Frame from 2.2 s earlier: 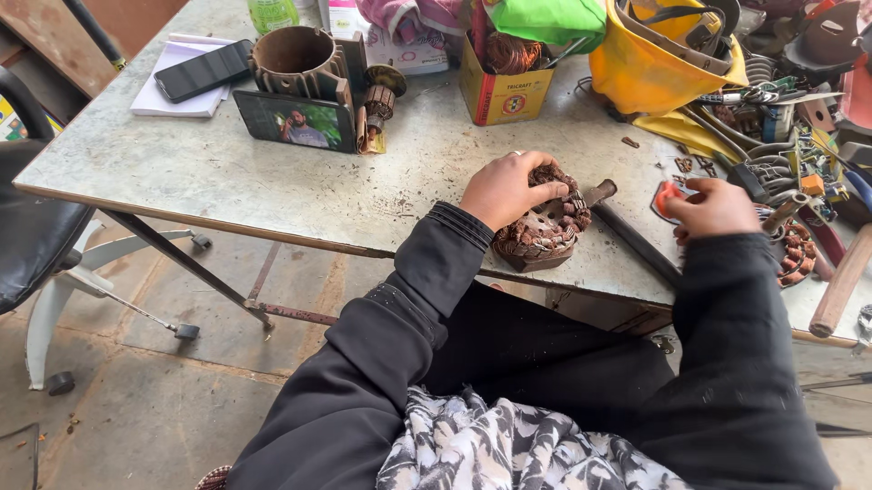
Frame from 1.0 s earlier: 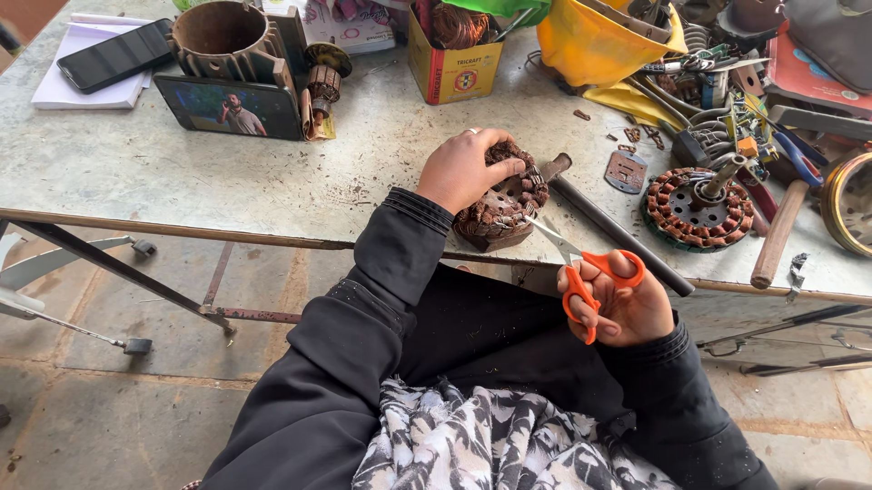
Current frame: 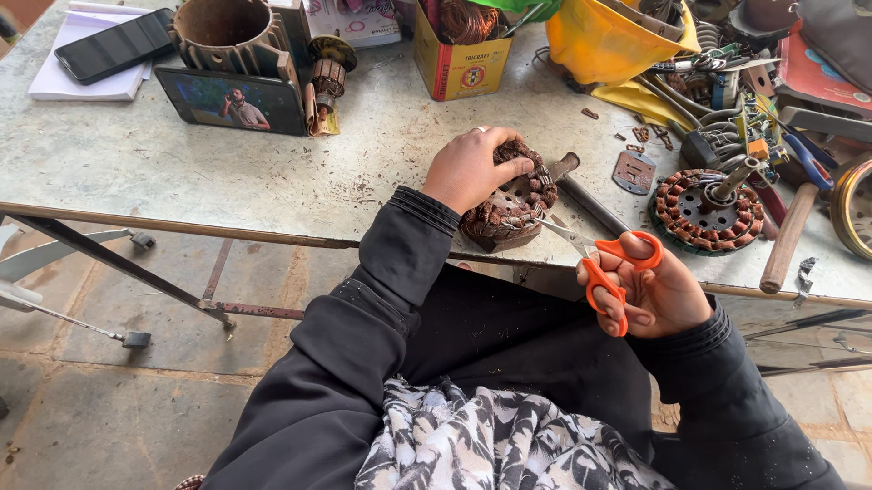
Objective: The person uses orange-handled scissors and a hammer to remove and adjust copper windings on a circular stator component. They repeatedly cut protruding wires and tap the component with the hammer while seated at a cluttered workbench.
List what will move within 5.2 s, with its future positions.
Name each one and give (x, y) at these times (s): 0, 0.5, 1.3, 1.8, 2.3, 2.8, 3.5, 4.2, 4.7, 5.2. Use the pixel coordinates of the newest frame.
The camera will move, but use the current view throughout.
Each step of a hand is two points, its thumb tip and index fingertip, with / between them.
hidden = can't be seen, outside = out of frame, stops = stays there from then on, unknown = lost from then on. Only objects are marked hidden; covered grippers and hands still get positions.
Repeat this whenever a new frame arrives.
orange-handled scissors: (599, 259) (597, 262) (589, 262) (557, 275) (549, 293) (531, 295) (568, 304) (571, 257) (571, 255) (547, 268)
left hand: (531, 167)/(512, 140) (531, 167)/(512, 141) (532, 167)/(513, 141) (532, 166)/(514, 139) (540, 173)/(526, 143) stops
right hand: (633, 234)/(583, 278) (631, 235)/(580, 280) (620, 238)/(573, 280) (574, 271)/(547, 287) (555, 305)/(527, 300) (527, 318)/(511, 305) (573, 320)/(546, 318) (577, 293)/(590, 240) (580, 288)/(604, 264) (539, 296)/(573, 255)

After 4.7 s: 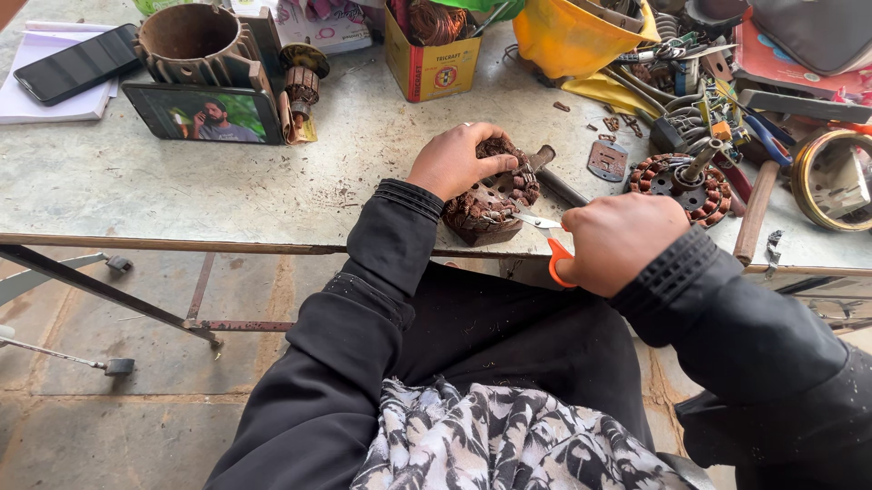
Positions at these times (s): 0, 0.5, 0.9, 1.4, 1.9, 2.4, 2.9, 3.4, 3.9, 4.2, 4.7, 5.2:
orange-handled scissors: (553, 241) (531, 257) (527, 226) (522, 220) (527, 212) (552, 250) (560, 244) (482, 248) (473, 261) (442, 244) (441, 224) (454, 198)
left hand: (518, 166)/(502, 144) (518, 166)/(503, 142) (519, 146)/(505, 97) (555, 265)/(560, 179) (564, 280)/(569, 199) (558, 253)/(573, 215) (568, 271)/(601, 238) (479, 260)/(480, 241) (483, 278)/(473, 266) (437, 257)/(440, 239) (431, 224)/(442, 204) (470, 192)/(476, 176)
right hand: (563, 272)/(585, 248) (525, 284)/(554, 241) (544, 249)/(554, 238) (553, 236)/(560, 233) (558, 251)/(571, 226) (585, 224)/(601, 219) (534, 206)/(512, 168) (523, 229)/(513, 198) (515, 240)/(510, 197) (500, 249)/(507, 211) (503, 249)/(511, 207) (496, 244)/(502, 205)

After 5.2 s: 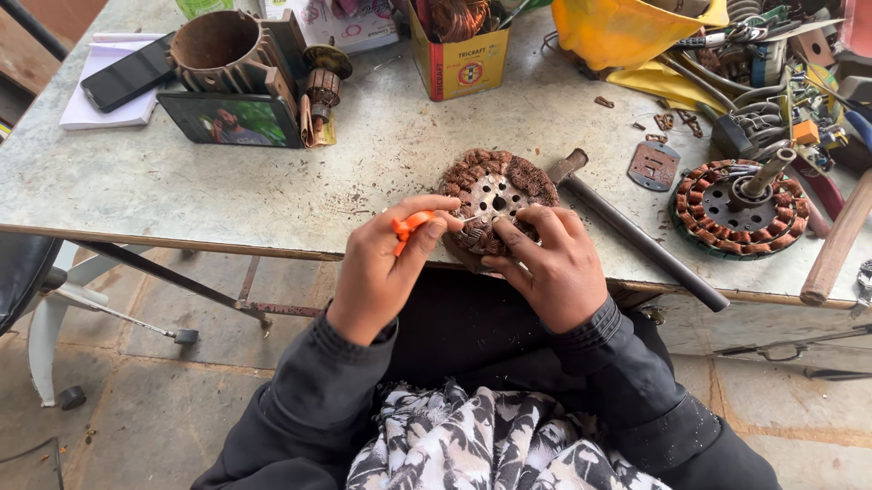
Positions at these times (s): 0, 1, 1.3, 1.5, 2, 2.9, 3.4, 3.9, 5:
orange-handled scissors: (426, 222) (406, 225) (407, 227) (413, 226) (414, 217) (409, 235) (411, 236) (422, 230) (424, 229)
claw hammer with dark handle: (629, 229) (629, 229) (629, 229) (629, 229) (629, 229) (629, 229) (629, 229) (615, 210) (611, 239)
worn stator with brown copper windings: (499, 201) (494, 195) (494, 195) (498, 195) (497, 189) (485, 212) (488, 215) (476, 211) (476, 211)
left hand: (443, 217)/(454, 198) (395, 209)/(409, 221) (383, 207)/(404, 215) (402, 205)/(416, 210) (405, 200)/(421, 211) (393, 216)/(412, 220) (388, 211)/(407, 218) (411, 209)/(431, 218) (415, 210)/(407, 222)
right hand: (491, 263)/(498, 223) (489, 259)/(496, 218) (491, 256)/(497, 216) (494, 256)/(499, 215) (492, 250)/(496, 212) (493, 268)/(497, 230) (490, 263)/(496, 225) (625, 231)/(644, 213) (603, 321)/(628, 249)

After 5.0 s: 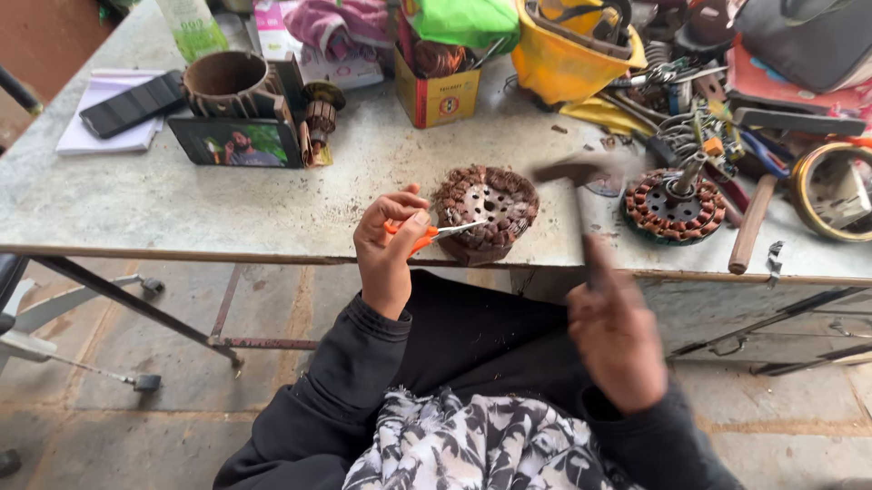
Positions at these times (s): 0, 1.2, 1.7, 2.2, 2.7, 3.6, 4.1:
claw hammer with dark handle: (587, 231) (539, 236) (609, 215) (688, 194) (730, 205) (688, 188) (582, 231)
left hand: (419, 217)/(412, 226) (421, 221)/(413, 231) (422, 220)/(414, 231) (419, 222)/(410, 230) (420, 223)/(409, 233) (421, 228)/(413, 234) (443, 238)/(455, 231)
right hand: (587, 304)/(601, 240) (564, 297)/(564, 243) (607, 297)/(603, 254) (655, 291)/(679, 226) (643, 296)/(696, 244) (576, 290)/(583, 227) (575, 273)/(595, 225)

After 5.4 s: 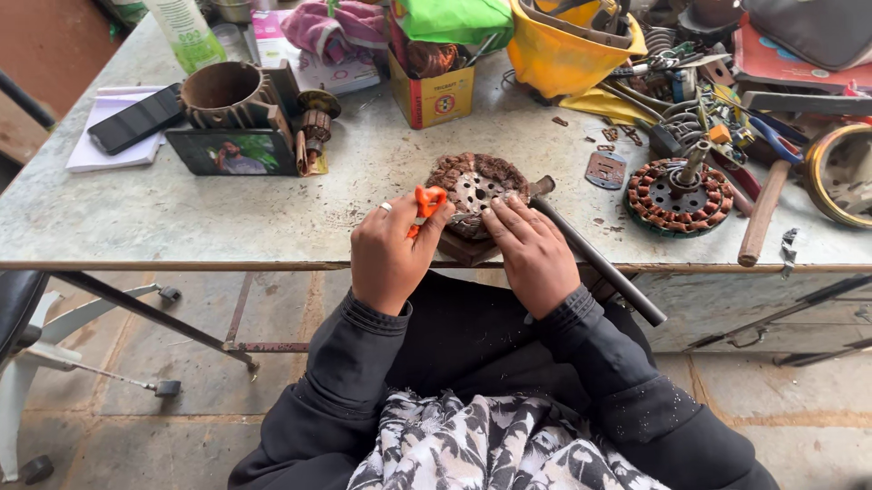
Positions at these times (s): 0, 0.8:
orange-handled scissors: (429, 208) (410, 228)
left hand: (452, 205)/(429, 197) (399, 222)/(399, 210)

